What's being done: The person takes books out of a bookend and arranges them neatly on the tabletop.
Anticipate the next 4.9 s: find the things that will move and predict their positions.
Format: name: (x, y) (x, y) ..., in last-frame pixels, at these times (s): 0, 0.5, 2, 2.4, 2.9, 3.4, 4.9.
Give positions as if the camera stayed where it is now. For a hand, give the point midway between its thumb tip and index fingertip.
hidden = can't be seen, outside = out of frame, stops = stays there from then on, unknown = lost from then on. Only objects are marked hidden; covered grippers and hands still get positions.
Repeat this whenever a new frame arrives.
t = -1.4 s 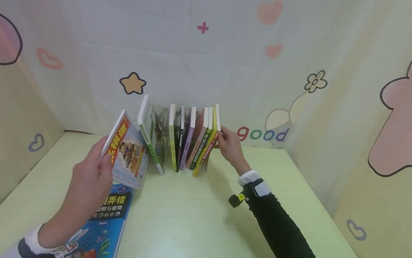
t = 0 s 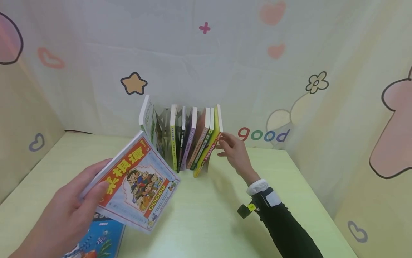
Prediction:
pale blue cartoon book with red title banner: (136, 183) (152, 201) (181, 216) (182, 217) (185, 217) (193, 213) (208, 213)
left hand: (123, 168) (140, 172) (172, 180) (172, 180) (165, 177) (149, 157) (154, 117)
right hand: (221, 136) (219, 159) (190, 200) (190, 202) (194, 200) (205, 192) (223, 192)

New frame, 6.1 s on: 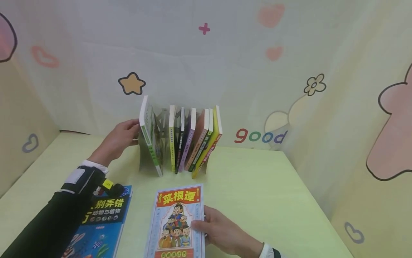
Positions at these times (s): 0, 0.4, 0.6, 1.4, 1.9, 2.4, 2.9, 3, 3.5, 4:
pale blue cartoon book with red title banner: (176, 228) (166, 232) (164, 233) (161, 234) stops
right hand: (191, 209) (183, 211) (180, 213) (181, 218) (181, 219) (182, 220) (182, 221) (182, 220) (198, 198) (224, 162)

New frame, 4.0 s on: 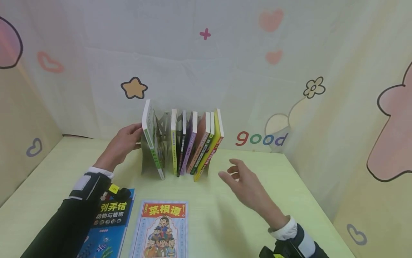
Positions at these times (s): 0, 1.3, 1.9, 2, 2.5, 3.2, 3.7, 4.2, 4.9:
yellow English reading workbook: (211, 145) (211, 145) (211, 146) (212, 146) (215, 149) (221, 160) (225, 165) (235, 172) (248, 181)
right hand: (226, 164) (219, 122) (218, 128) (219, 129) (222, 139) (233, 156) (241, 160) (256, 164) (273, 171)

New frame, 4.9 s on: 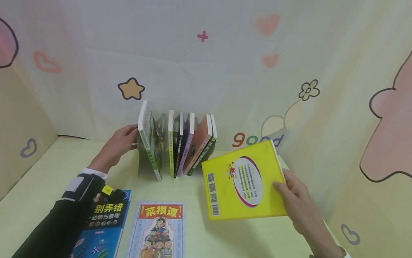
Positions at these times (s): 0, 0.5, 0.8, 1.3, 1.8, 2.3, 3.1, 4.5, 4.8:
yellow English reading workbook: (245, 181) (244, 185) (242, 186) (235, 186) (225, 186) (212, 183) (196, 180) (191, 171) (191, 173)
left hand: (150, 126) (151, 126) (148, 127) (135, 127) (157, 138) (193, 166) (209, 192) (189, 176) (183, 168)
right hand: (269, 171) (269, 173) (267, 174) (260, 172) (250, 172) (239, 169) (223, 163) (216, 157) (221, 159)

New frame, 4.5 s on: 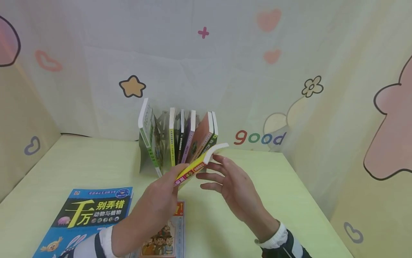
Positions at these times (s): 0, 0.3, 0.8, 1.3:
yellow English reading workbook: (192, 169) (191, 171) (168, 173) (143, 180)
left hand: (190, 174) (183, 166) (162, 157) (136, 158)
right hand: (217, 154) (221, 157) (235, 151) (230, 138)

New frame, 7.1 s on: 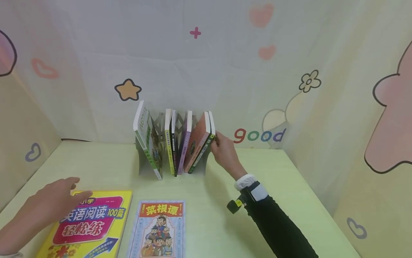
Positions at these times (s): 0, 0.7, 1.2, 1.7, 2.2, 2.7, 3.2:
left hand: (95, 185) (135, 124) (145, 110) (152, 123) (148, 124) (148, 129) (147, 133)

